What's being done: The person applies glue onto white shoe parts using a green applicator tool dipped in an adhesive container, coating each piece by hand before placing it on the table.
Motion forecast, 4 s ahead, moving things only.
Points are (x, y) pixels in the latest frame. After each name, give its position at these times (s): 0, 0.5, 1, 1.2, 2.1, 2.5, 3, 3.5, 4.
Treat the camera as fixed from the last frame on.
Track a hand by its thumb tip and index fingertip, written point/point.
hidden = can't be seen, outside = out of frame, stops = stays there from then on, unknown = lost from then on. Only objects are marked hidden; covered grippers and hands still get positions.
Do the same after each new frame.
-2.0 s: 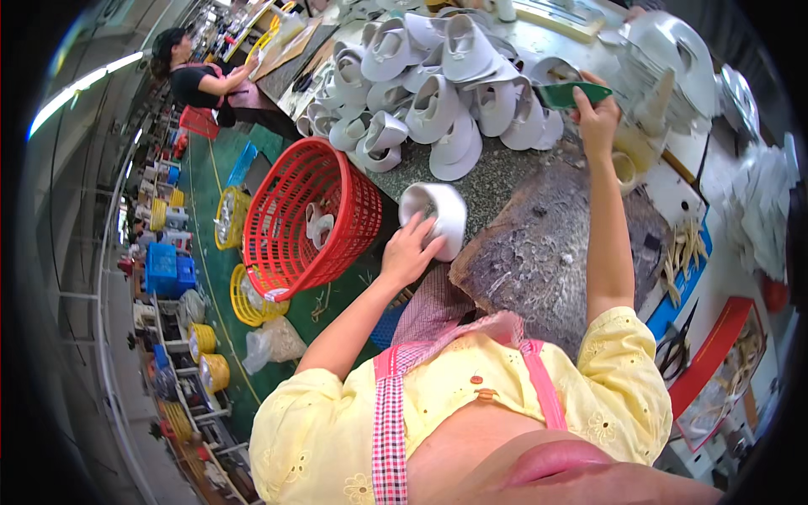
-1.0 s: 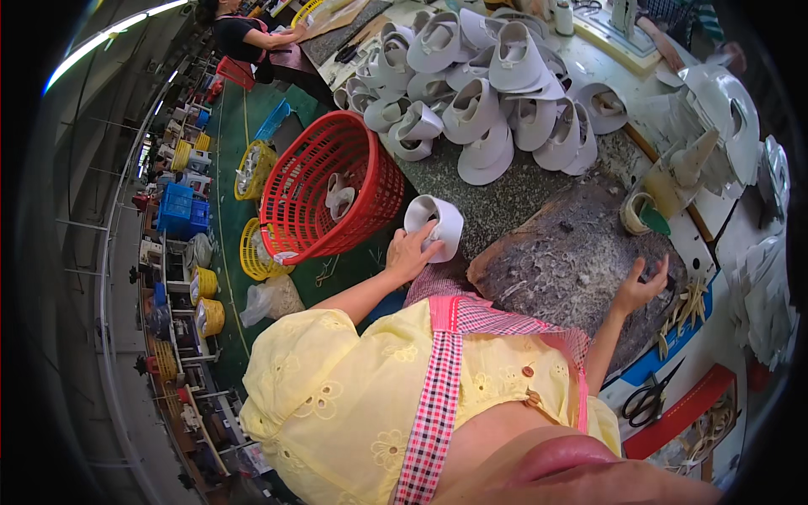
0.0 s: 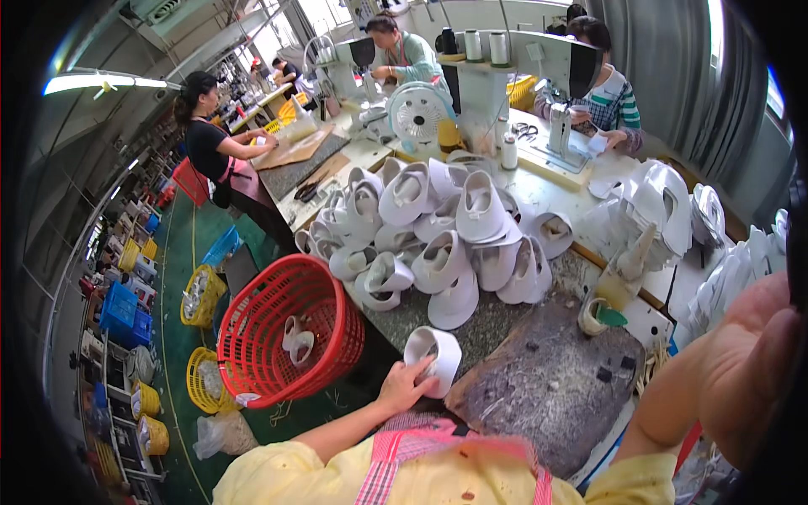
green glue brush: (611, 317) (611, 317) (611, 317) (611, 317) (611, 317) (611, 317) (606, 311) (633, 332) (554, 327)
white shoe upper: (433, 360) (470, 299) (504, 352) (486, 351) (498, 363) (462, 334) (479, 317) (510, 345) (517, 344)
left hand: (435, 383)/(431, 359) (470, 331)/(468, 299) (469, 353)/(469, 323) (484, 385)/(488, 365) (491, 359)/(498, 338) (443, 317)/(444, 321) (458, 303)/(462, 309) (502, 322)/(493, 328) (512, 318)/(501, 313)
right hand: (632, 304)/(656, 286) (488, 344)/(525, 311) (510, 368)/(523, 358) (495, 374)/(508, 359) (516, 371)/(522, 352) (605, 397)/(614, 389) (609, 312)/(611, 306) (642, 332)/(644, 326) (552, 332)/(554, 327)

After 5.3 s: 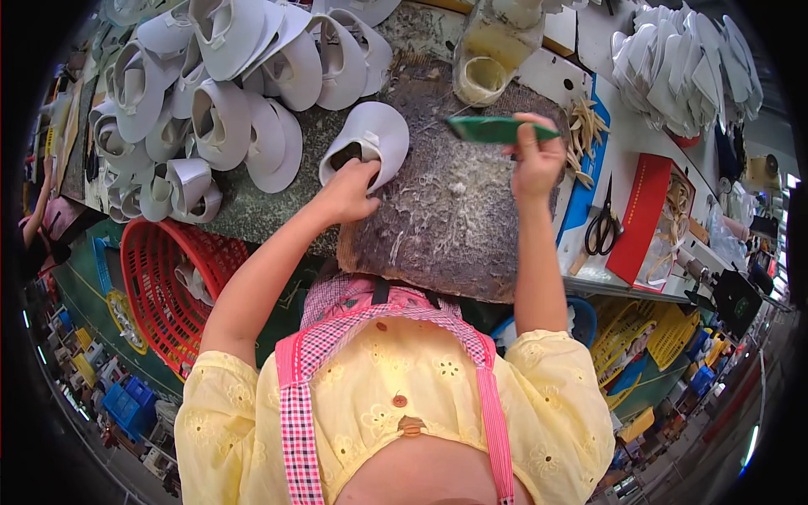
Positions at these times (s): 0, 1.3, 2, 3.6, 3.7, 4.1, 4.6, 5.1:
green glue brush: (500, 130) (522, 83) (520, 127) (532, 106) (519, 112) (457, 124) (438, 105) (519, 79)
white shoe upper: (366, 148) (328, 154) (335, 146) (347, 161) (348, 160) (373, 155) (364, 150) (344, 148)
left hand: (371, 196)/(375, 172) (338, 129)/(357, 141) (344, 203)/(357, 172) (347, 120)/(356, 127) (350, 120)/(360, 125) (317, 142)/(370, 130) (309, 143)/(358, 123) (387, 153)/(382, 142)
right hand: (522, 128)/(518, 122) (533, 81)/(536, 77) (541, 125)/(538, 120) (544, 89)/(544, 87) (533, 95)/(531, 93) (473, 105)/(466, 103) (465, 90)/(463, 86) (533, 75)/(533, 70)

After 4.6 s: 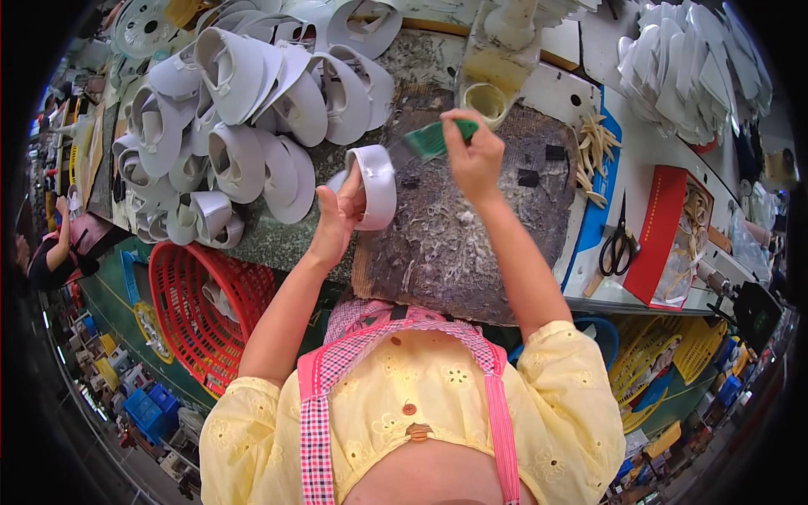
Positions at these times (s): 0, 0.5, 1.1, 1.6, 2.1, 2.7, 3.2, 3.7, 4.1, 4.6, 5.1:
green glue brush: (436, 139) (519, 103) (467, 186) (428, 196) (528, 95) (539, 137) (364, 168) (356, 167) (358, 181) (483, 141) (538, 125)
white shoe upper: (367, 187) (354, 181) (380, 196) (373, 201) (372, 187) (374, 183) (375, 171) (371, 176) (377, 175) (378, 176) (358, 162)
left hand: (313, 186)/(363, 159) (395, 185)/(391, 173) (387, 182)/(399, 171) (328, 169)/(383, 168) (380, 169)/(370, 178) (340, 200)/(330, 184) (343, 192)/(340, 189) (340, 192)/(339, 189) (353, 191)/(349, 187) (338, 183)/(310, 180) (377, 194)/(377, 188)
right hand: (459, 123)/(458, 119) (530, 98)/(531, 93) (492, 174)/(485, 169) (447, 195)/(443, 188) (533, 90)/(534, 87) (550, 124)/(547, 120) (375, 171)/(371, 162) (362, 174)/(351, 166) (373, 182)/(360, 178) (496, 135)/(494, 128) (551, 117)/(551, 111)

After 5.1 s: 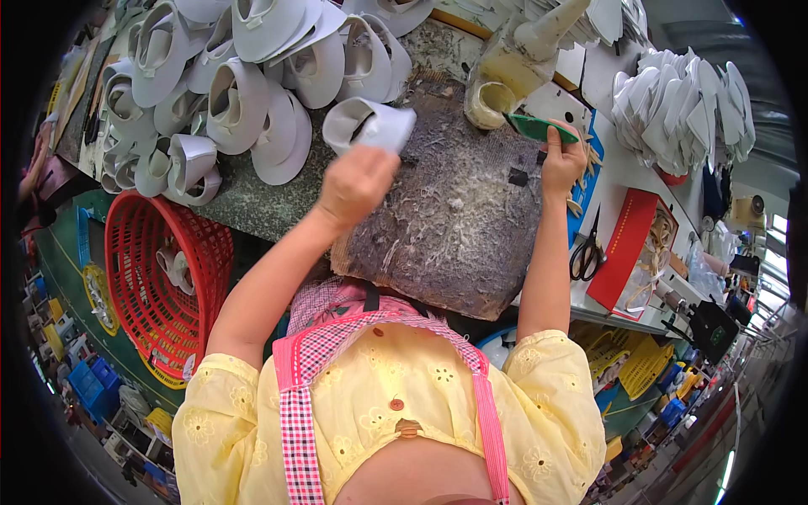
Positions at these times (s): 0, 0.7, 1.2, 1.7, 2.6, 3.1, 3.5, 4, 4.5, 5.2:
green glue brush: (542, 130) (473, 189) (366, 234) (369, 220) (333, 252) (402, 194) (333, 201) (342, 200) (333, 213) (393, 179)
white shoe upper: (369, 129) (292, 164) (353, 179) (350, 187) (318, 221) (339, 191) (349, 199) (361, 204) (361, 205) (186, 304)
left hand: (380, 164)/(384, 158) (248, 182)/(244, 175) (302, 192)/(299, 189) (301, 207)/(297, 205) (275, 236)/(264, 228) (290, 189)/(287, 187) (308, 186)/(308, 185) (313, 191)/(316, 192) (302, 194)/(302, 193) (194, 214)/(181, 213)
right hand: (556, 125)/(556, 120) (515, 177)/(502, 166) (381, 236)/(369, 237) (371, 227)/(360, 224) (344, 264)/(334, 255) (415, 206)/(416, 192) (342, 209)/(333, 200) (335, 197)/(335, 190) (341, 204)/(336, 199) (415, 156)/(406, 149)

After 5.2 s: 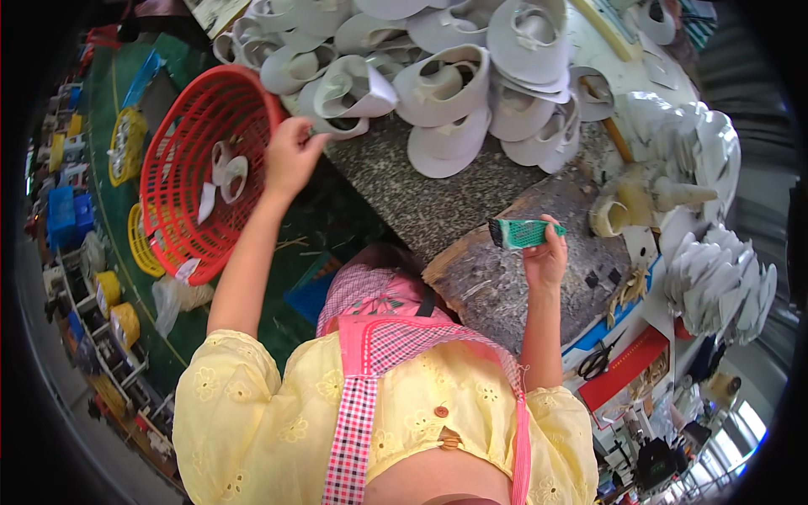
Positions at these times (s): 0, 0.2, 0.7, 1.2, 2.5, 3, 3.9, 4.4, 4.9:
green glue brush: (524, 234) (529, 237) (625, 251) (532, 283) (538, 275) (530, 279) (525, 265) (508, 255) (525, 260)
white shoe upper: (442, 86) (454, 84) (524, 172) (532, 212) (522, 201) (528, 219) (535, 185) (499, 210) (534, 184)
left hand: (320, 141)/(305, 130) (450, 111)/(448, 85) (541, 189)/(522, 164) (546, 223)/(543, 197) (495, 207)/(506, 210) (500, 235)/(504, 229) (525, 223)/(518, 214) (513, 208)/(492, 206) (502, 247)/(492, 240)
right hand: (552, 228)/(547, 217) (557, 232)/(552, 222) (636, 255)/(635, 250) (548, 258)/(539, 257) (554, 252)/(547, 252) (543, 263)/(533, 263) (539, 250)/(533, 244) (522, 238)/(515, 235) (542, 235)/(534, 236)

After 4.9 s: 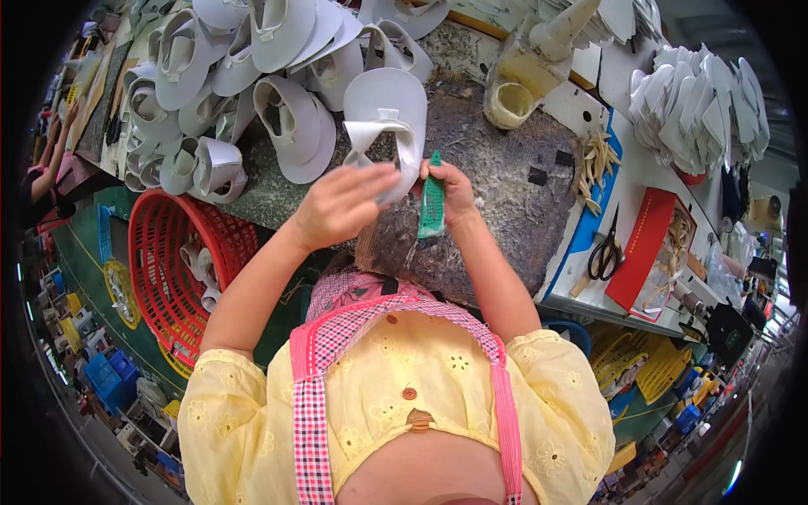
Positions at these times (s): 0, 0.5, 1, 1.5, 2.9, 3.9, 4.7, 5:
green glue brush: (432, 202) (425, 197) (444, 189) (442, 183) (551, 105) (539, 144) (408, 119) (427, 148)
white shoe upper: (384, 130) (390, 139) (408, 136) (397, 138) (384, 146) (370, 153) stops
left hand: (376, 209)/(355, 211) (399, 171)/(386, 166) (403, 166)/(393, 159) (407, 155)/(394, 155) (409, 162)/(374, 154) (383, 158)/(373, 148) (363, 140)/(375, 146) (357, 139)/(367, 135)
right hand: (435, 168)/(427, 174) (438, 167)/(430, 169) (448, 154)/(441, 157) (440, 160)/(436, 166) (562, 102)/(563, 93) (557, 136)/(552, 131) (417, 134)/(413, 127) (431, 149)/(428, 141)

